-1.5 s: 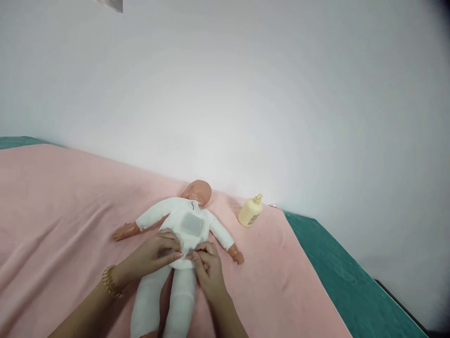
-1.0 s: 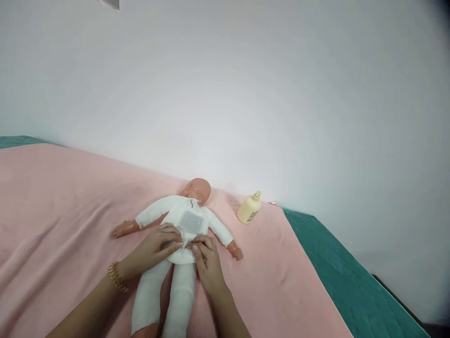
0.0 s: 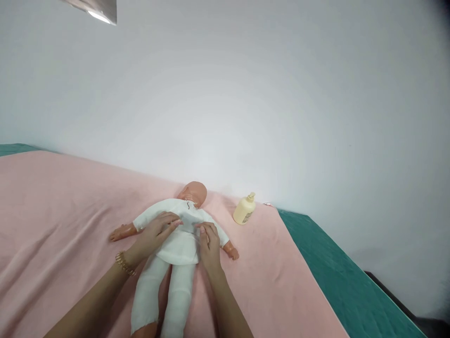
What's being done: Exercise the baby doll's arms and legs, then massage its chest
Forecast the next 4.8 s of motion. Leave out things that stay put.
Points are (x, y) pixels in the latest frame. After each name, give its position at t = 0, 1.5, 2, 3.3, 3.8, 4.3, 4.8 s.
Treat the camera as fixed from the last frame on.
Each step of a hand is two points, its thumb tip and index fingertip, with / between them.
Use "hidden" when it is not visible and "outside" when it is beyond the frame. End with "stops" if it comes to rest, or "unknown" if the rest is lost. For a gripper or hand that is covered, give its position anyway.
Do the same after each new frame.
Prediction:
left hand: (180, 223)/(182, 229) (188, 213)/(189, 215) (189, 215)/(189, 216) (182, 236)/(173, 252) (181, 248)/(176, 258) unknown
right hand: (203, 229)/(193, 229) (194, 217)/(187, 215) (190, 217)/(185, 216) (192, 246)/(181, 254) (185, 249)/(190, 261) (188, 242)/(178, 250) (190, 232)/(182, 239)

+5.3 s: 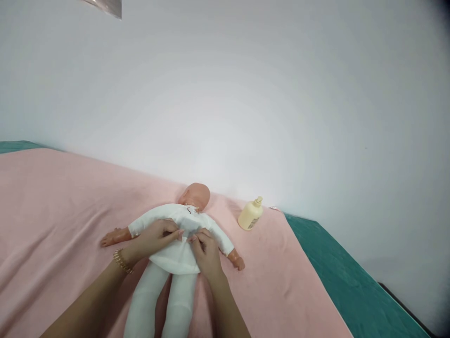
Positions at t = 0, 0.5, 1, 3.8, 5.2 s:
left hand: (185, 231)/(181, 244) (185, 222)/(182, 233) (189, 219)/(191, 223) (183, 245)/(175, 259) (186, 231)/(180, 246)
right hand: (193, 236)/(185, 243) (203, 227)/(196, 226) (196, 221)/(191, 226) (192, 255)/(190, 268) (193, 237)/(185, 244)

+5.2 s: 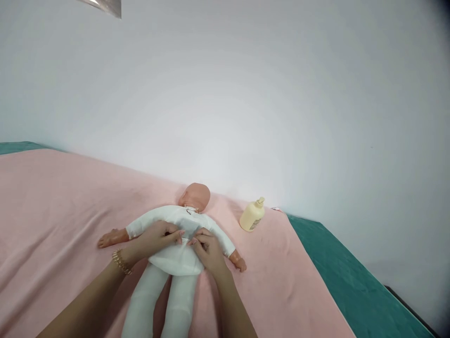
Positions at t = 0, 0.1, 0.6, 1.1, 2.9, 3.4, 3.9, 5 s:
left hand: (186, 232)/(180, 247) (186, 231)/(180, 246) (186, 222)/(184, 235) (189, 222)/(191, 225) (184, 231)/(183, 238) unknown
right hand: (193, 239)/(185, 246) (193, 237)/(186, 244) (201, 227)/(193, 226) (196, 220)/(191, 228) (203, 230)/(196, 224) (182, 263)/(183, 279) (190, 248)/(182, 257) (192, 240)/(184, 248)

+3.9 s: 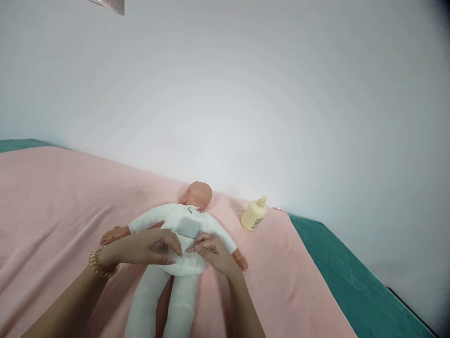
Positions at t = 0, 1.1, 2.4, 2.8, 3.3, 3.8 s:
left hand: (173, 260)/(181, 257) (180, 241)/(184, 246) (189, 223)/(193, 219) stops
right hand: (193, 246)/(185, 255) (195, 238)/(186, 246) (202, 219)/(194, 223) (198, 219)/(191, 221) (198, 220)/(192, 216) (198, 220)/(192, 216)

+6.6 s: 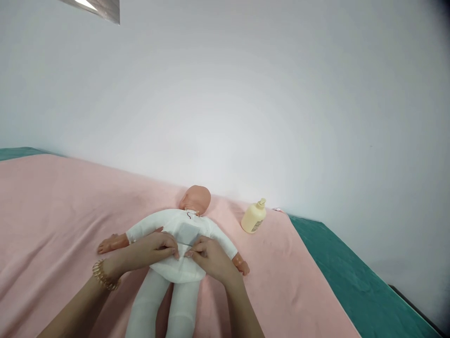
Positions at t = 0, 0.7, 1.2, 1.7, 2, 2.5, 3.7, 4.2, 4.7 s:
left hand: (178, 248)/(179, 262) (177, 240)/(177, 252) (183, 231)/(188, 224) (186, 230)/(190, 223) (186, 231)/(189, 224) (185, 230)/(188, 219) (174, 265)/(173, 282) (181, 250)/(177, 266) unknown

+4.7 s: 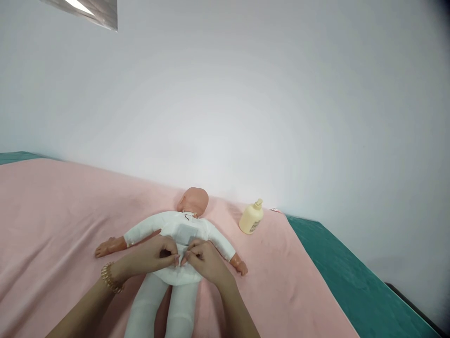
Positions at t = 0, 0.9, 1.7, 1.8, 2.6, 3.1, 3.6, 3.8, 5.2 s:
right hand: (188, 255)/(178, 268) (191, 244)/(186, 256) (192, 228)/(188, 231) (192, 227)/(187, 230) (192, 228)/(187, 227) (191, 229)/(187, 223) (191, 230)/(188, 221) (190, 230)/(187, 222) (184, 273)/(189, 282)

